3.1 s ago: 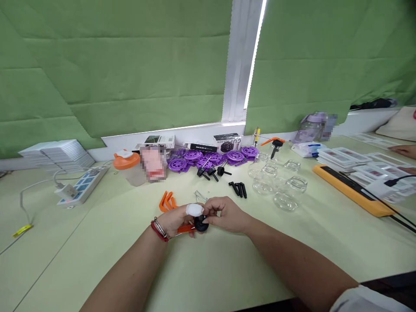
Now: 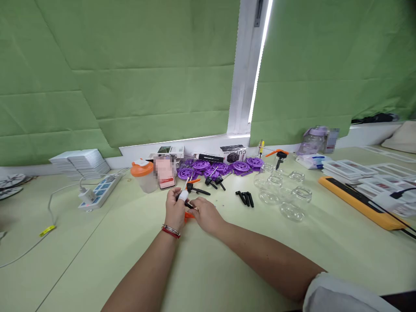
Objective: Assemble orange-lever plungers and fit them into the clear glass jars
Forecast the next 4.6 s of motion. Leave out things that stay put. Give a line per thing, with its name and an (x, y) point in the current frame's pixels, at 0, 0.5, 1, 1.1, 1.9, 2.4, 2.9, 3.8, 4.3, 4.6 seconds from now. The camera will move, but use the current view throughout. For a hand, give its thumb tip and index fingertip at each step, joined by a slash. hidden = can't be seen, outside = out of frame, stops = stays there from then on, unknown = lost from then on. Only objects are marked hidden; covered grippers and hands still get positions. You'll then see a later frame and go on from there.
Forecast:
black plunger head with rod: (183, 200) (175, 197) (202, 213) (201, 214) (202, 214) (212, 218) (215, 221) (191, 200) (192, 200) (204, 210)
orange lever: (189, 215) (196, 204) (234, 195) (234, 196) (235, 207) (235, 209) (235, 216) (203, 195) (202, 195) (216, 206)
small metal pin: hidden hidden hidden hidden hidden hidden hidden (212, 207) (213, 202) (219, 201)
left hand: (185, 192)/(181, 190) (185, 191)/(179, 192) (208, 221)/(211, 214) (207, 220)/(210, 213) (211, 220)/(212, 213) (224, 230)/(224, 213) (218, 215)/(223, 215) (189, 191)/(192, 194) (188, 190)/(193, 193) (204, 196)/(207, 203)
right hand: (190, 211)/(189, 207) (204, 207)/(200, 205) (235, 204)/(232, 203) (234, 206)/(232, 204) (233, 214)/(228, 213) (233, 216)/(227, 216) (230, 219)/(225, 219) (212, 208)/(212, 207) (219, 204)/(219, 207) (224, 198)/(223, 199)

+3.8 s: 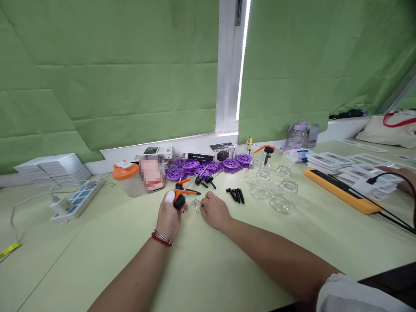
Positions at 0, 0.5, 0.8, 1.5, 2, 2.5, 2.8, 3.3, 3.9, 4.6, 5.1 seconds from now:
black plunger head with rod: (179, 201) (180, 201) (193, 210) (206, 220) (204, 219) (207, 221) (200, 216) (192, 206) (186, 202) (188, 204) (189, 205)
orange lever: (184, 192) (183, 191) (198, 203) (203, 214) (198, 217) (201, 220) (203, 207) (194, 197) (191, 192) (192, 193) (194, 194)
black L-shaped spout: (231, 193) (231, 193) (231, 193) (231, 193) (231, 193) (231, 193) (229, 189) (229, 189) (208, 207) (209, 209) (207, 211)
small metal pin: (202, 206) (203, 201) (207, 199) hidden hidden hidden hidden hidden hidden hidden hidden
left hand: (175, 191)/(179, 194) (175, 190)/(180, 194) (192, 195)/(196, 202) (202, 200)/(208, 213) (199, 199)/(211, 206) (217, 224)/(215, 220) (209, 214)/(205, 217) (200, 202)/(198, 204) (196, 199)/(193, 200) (201, 211)/(193, 201) (203, 212)/(195, 203)
right hand: (202, 207)/(202, 207) (209, 202)/(209, 206) (212, 195)/(211, 196) (203, 209)/(202, 210) (204, 227)/(197, 219) (208, 222)/(202, 220) (230, 188)/(233, 190) (232, 192)/(233, 194) (211, 210)/(208, 211) (213, 212)/(203, 212) (212, 215)/(197, 207)

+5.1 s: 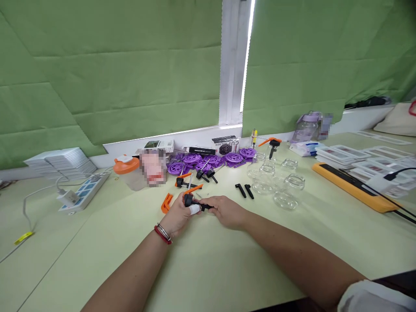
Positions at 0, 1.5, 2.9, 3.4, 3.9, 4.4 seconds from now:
black plunger head with rod: (188, 200) (191, 193) (201, 223) stops
orange lever: (193, 189) (188, 189) (187, 232) stops
left hand: (202, 207)/(194, 198) (216, 221)/(196, 183) (202, 209)/(206, 208) (202, 207)/(209, 210) (202, 209)/(207, 210) (204, 211)/(205, 213)
right hand: (211, 210)/(197, 202) (203, 208)/(198, 208) (216, 201)/(216, 201) (204, 209)/(200, 208) (205, 216)/(200, 215) (203, 220)/(200, 216)

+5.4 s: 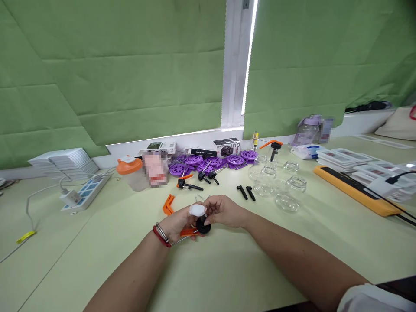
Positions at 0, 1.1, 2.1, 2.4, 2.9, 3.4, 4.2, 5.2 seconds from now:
black plunger head with rod: (203, 225) (204, 224) (203, 224) (204, 225) (204, 225) (203, 225) (204, 226) (193, 193)
orange lever: (188, 232) (189, 232) (189, 231) (188, 231) (188, 231) (188, 231) (188, 231) (192, 188)
black L-shaped spout: hidden hidden hidden hidden hidden hidden (201, 216) (210, 220)
left hand: (205, 211)/(211, 210) (204, 208)/(211, 210) (203, 208)/(211, 212) (203, 209)/(211, 214) (203, 209)/(211, 214) (204, 208)/(210, 213) (204, 206)/(212, 213) (218, 230)/(200, 187)
right hand: (206, 227)/(206, 215) (205, 228)/(209, 216) (206, 227)/(206, 217) (206, 226)/(205, 217) (206, 228)/(206, 219) (207, 225)/(204, 217) (208, 221)/(205, 218) (206, 212)/(207, 222)

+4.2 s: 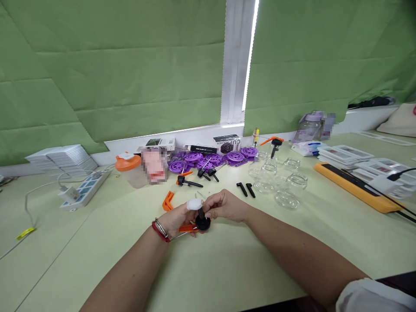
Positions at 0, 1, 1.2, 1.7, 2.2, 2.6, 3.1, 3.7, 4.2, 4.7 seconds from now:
black plunger head with rod: (203, 223) (192, 190) (195, 186) (222, 167) stops
black plunger head with rod: (201, 172) (201, 172) (201, 172) (201, 172) (201, 172) (201, 172) (201, 172) (190, 171) (151, 186) (160, 189)
orange lever: (187, 228) (191, 184) (194, 183) (228, 165) stops
orange lever: (168, 201) (168, 201) (168, 201) (168, 201) (168, 201) (168, 201) (168, 201) (168, 201) (165, 206) (186, 185)
black L-shaped spout: (201, 213) (209, 216) (210, 211) (221, 186) (226, 173) (227, 173) (229, 174) (232, 177) stops
left hand: (203, 203)/(211, 210) (218, 227)/(199, 184) (216, 221)/(200, 187) (165, 192)/(160, 185) (165, 194)/(163, 188) (165, 194)/(163, 189) (167, 193)/(164, 189) (163, 185)/(168, 184) (160, 182)/(153, 183) (169, 183)/(165, 181)
right hand: (208, 218)/(205, 215) (206, 209)/(207, 219) (202, 209)/(206, 214) (232, 175)/(231, 176) (229, 177)/(231, 177) (230, 175)/(230, 175) (214, 178)/(216, 181) (199, 178)/(198, 182) (169, 219)/(176, 217) (197, 190)/(201, 196)

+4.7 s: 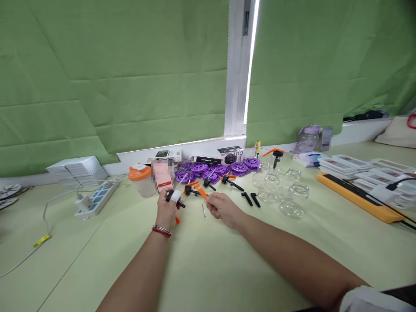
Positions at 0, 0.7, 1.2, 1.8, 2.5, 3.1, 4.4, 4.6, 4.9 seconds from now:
black plunger head with rod: (171, 197) (196, 205) (210, 218) (190, 202) (192, 205) (209, 217) (198, 207) (195, 203) (194, 203)
orange lever: (202, 192) (228, 189) (223, 207) (198, 192) (199, 196) (218, 208) (206, 198) (202, 194) (200, 193)
black L-shaped spout: (247, 198) (247, 198) (247, 198) (247, 198) (247, 198) (247, 198) hidden hidden (240, 192)
small metal pin: (203, 210) (203, 210) (203, 210) (203, 210) (199, 211) (208, 201) hidden hidden hidden
left hand: (180, 191)/(175, 190) (206, 211)/(202, 197) (213, 214)/(215, 204) (188, 193)/(190, 193) (191, 194)/(194, 195) (208, 202)/(214, 206) (207, 203)/(203, 197) (203, 200)/(199, 196) (201, 198)/(198, 196)
right hand: (206, 198)/(210, 204) (236, 205)/(235, 209) (234, 220)/(232, 225) (214, 218)/(204, 216) (204, 217)/(199, 218) (209, 201)/(207, 200) (242, 189)/(244, 190) (248, 196)/(246, 195) (243, 196)/(243, 195)

